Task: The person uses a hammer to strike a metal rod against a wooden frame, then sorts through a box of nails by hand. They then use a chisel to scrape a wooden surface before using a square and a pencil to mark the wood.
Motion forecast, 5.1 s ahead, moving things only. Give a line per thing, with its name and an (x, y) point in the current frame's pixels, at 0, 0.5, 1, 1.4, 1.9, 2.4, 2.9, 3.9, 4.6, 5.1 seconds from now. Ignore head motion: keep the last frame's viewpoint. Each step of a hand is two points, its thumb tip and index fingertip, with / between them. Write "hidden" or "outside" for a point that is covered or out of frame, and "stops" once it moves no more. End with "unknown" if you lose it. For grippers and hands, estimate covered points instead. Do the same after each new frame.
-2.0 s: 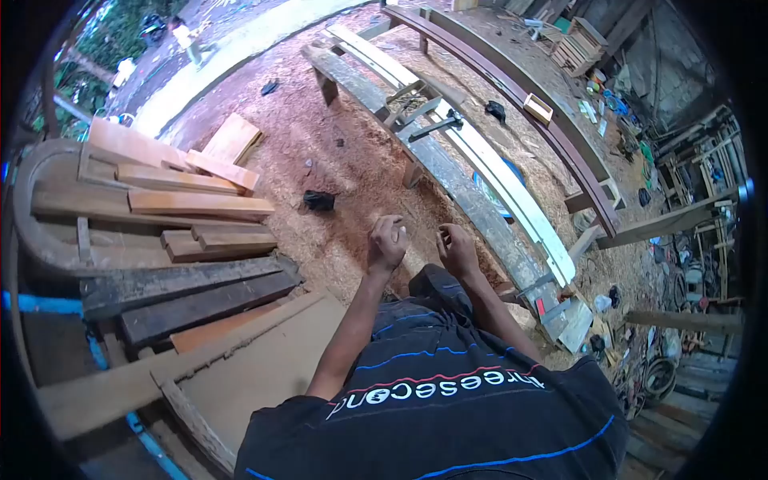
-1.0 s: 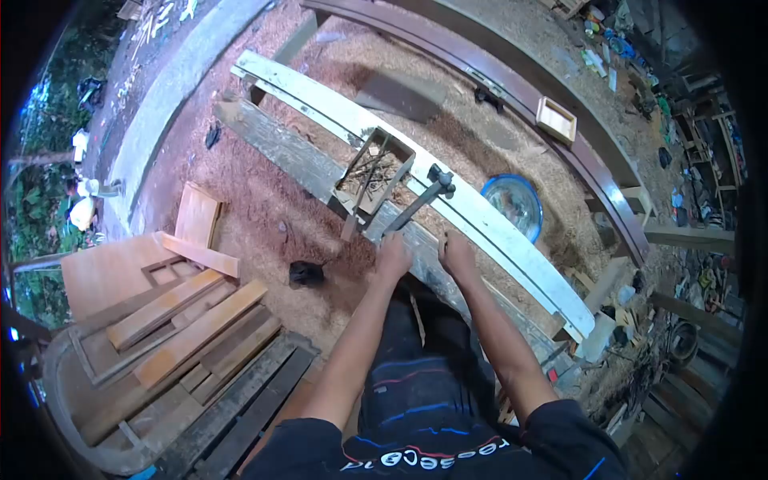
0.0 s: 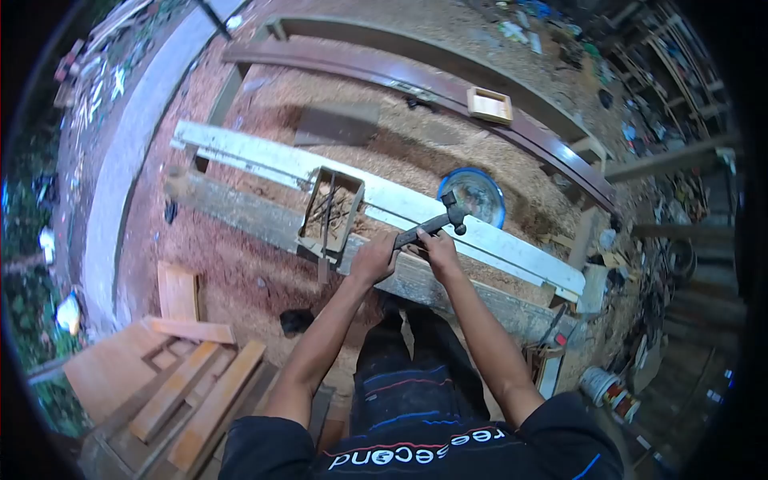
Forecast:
ball-peen hammer: (430, 227) (532, 330) (540, 412) (559, 446) (560, 460) outside outside outside stops
left hand: (397, 253)/(394, 236) (502, 330)/(508, 318) (535, 407)/(542, 398) (557, 442)/(562, 435) (563, 452)/(567, 448) (566, 477)/(567, 476) outside outside outside outside
right hand: (419, 230)/(419, 232) (521, 340)/(535, 324) (533, 416)/(545, 408) (554, 447)/(566, 447) (562, 457)/(565, 459) outside outside outside outside outside

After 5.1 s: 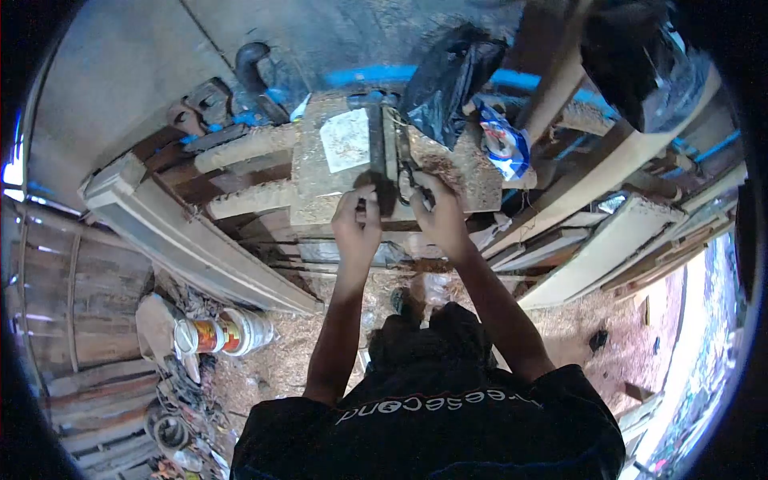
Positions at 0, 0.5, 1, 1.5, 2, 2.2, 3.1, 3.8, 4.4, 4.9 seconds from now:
long thin chisel with wooden handle: hidden hidden (609, 437) (609, 437) (609, 437) (609, 437) (609, 437) (609, 437) (609, 456) (596, 470)
left hand: (371, 197)/(371, 189) (478, 297)/(477, 292) (582, 378)/(582, 374) (597, 418)/(597, 416) (627, 427)/(626, 425) (635, 423)/(634, 421) (634, 433)/(634, 431) (609, 427)/(611, 424) (621, 437)/(622, 437) (614, 458)/(610, 460)
right hand: (412, 194)/(418, 174) (516, 313)/(519, 309) (582, 393)/(583, 396) (585, 435)/(585, 437) (612, 438)/(611, 441) (620, 438)/(618, 441) (624, 449)/(621, 452) (610, 440)/(612, 440) (615, 453)/(615, 453) (604, 465)/(601, 468)

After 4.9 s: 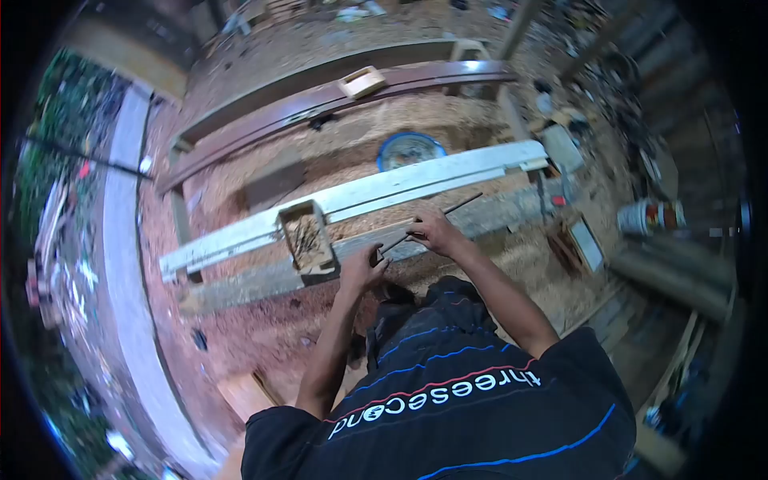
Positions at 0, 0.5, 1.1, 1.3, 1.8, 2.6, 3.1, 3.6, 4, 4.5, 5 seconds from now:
long thin chisel with wooden handle: (420, 227) (540, 255) (600, 289) (612, 291) (629, 295) (648, 315) (665, 334) (682, 347) (677, 369) stops
left hand: (390, 259)/(379, 247) (513, 271)/(501, 261) (587, 286)/(571, 276) (602, 282)/(587, 271) (625, 276)/(609, 264) (647, 291)/(644, 286) (667, 317)/(663, 312) (677, 333)/(674, 332) (677, 356)/(675, 353) (678, 359)/(675, 363) (682, 360)/(679, 365)
right hand: (410, 240)/(409, 232) (533, 262)/(535, 257) (600, 291)/(605, 287) (611, 290)/(616, 286) (631, 289)/(633, 288) (652, 307)/(654, 308) (666, 333)/(668, 331) (683, 346)/(687, 345) (676, 368)/(673, 369) (669, 375)/(666, 377) (673, 376)/(670, 377)

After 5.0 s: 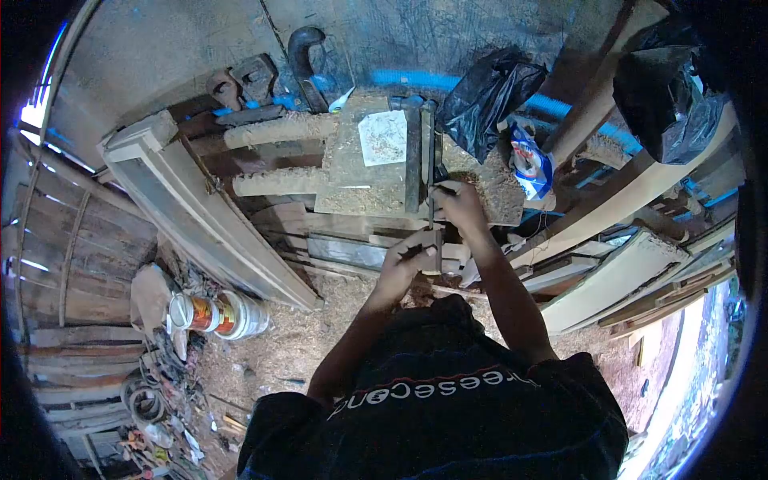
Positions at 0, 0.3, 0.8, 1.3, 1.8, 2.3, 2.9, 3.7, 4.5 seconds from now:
long thin chisel with wooden handle: (432, 196) (433, 196) (352, 174) (306, 94) (290, 63) (270, 53) (276, 59) (275, 57) (312, 45)
left hand: (432, 251)/(438, 236) (437, 256)/(440, 239) (353, 215)/(350, 197) (276, 186)/(288, 181) (266, 78)/(265, 76) (259, 72)/(256, 68) (269, 77)/(265, 77) (272, 83)/(264, 82) (300, 72)/(298, 67)
right hand: (431, 188)/(431, 189) (434, 195)/(436, 186) (366, 178)/(349, 154) (298, 98)/(300, 96) (282, 67)/(290, 74) (260, 55)/(269, 59) (271, 63)/(279, 66) (274, 70)/(281, 69) (293, 52)/(306, 57)

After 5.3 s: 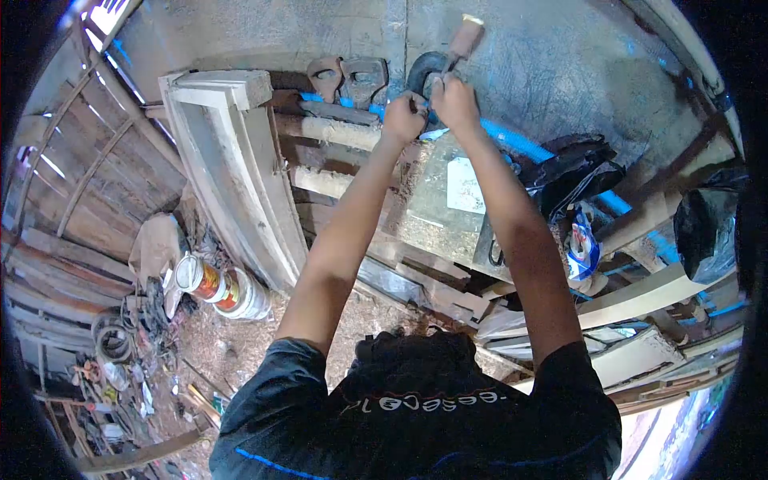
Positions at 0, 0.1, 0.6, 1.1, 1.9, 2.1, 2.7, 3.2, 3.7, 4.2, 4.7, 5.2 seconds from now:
long thin chisel with wooden handle: (445, 74) (450, 72) (432, 88) (411, 76) (373, 58) (348, 56) (343, 60) (339, 67) (339, 69) (346, 69) stops
left hand: (419, 108)/(419, 102) (419, 108)/(417, 102) (413, 110)/(412, 106) (397, 98)/(394, 93) (354, 92)/(351, 88) (340, 85)/(335, 80) (336, 79)/(332, 74) (337, 74)/(330, 73) (341, 82)/(335, 82) (362, 142)/(357, 138) (401, 223)/(398, 219) (481, 317)/(480, 312)
right hand: (435, 77)/(442, 84) (438, 75)/(446, 83) (423, 93)/(430, 103) (405, 81)/(410, 91) (360, 63)/(370, 71) (341, 59)/(352, 64) (337, 62)/(347, 64) (335, 64)/(348, 62) (344, 82)/(353, 83) (399, 138)/(401, 135) (465, 244)/(470, 233) (514, 347)/(534, 334)

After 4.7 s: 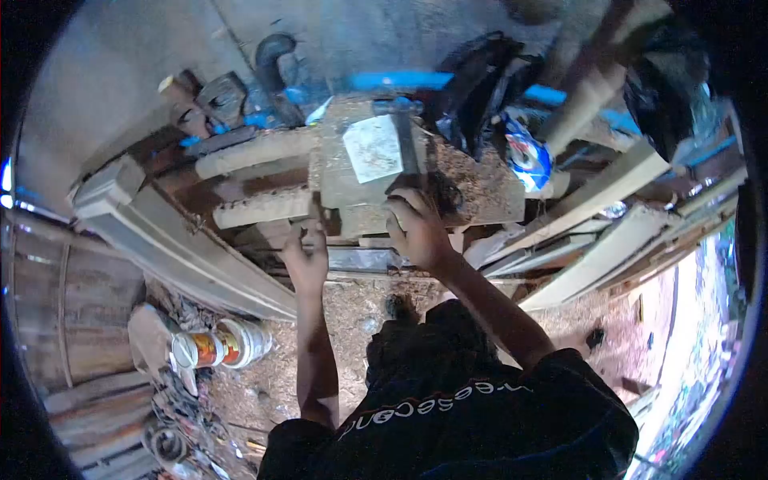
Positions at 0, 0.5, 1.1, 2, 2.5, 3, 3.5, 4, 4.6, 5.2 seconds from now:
left hand: (318, 226)/(314, 223) (447, 277)/(443, 272) (577, 357)/(577, 352) (625, 381)/(624, 379) (643, 384)/(642, 381) (652, 396)/(651, 394) (646, 419)/(646, 417) (637, 426)/(637, 425) (615, 425)/(613, 425) (624, 430)/(622, 431)
right hand: (391, 218)/(390, 204) (495, 293)/(510, 272) (573, 382)/(584, 376) (612, 404)/(613, 405) (630, 407)/(630, 409) (636, 423)/(636, 425) (632, 433)/(631, 435) (625, 439)/(622, 446) (603, 434)/(596, 443) (612, 443)/(606, 450)

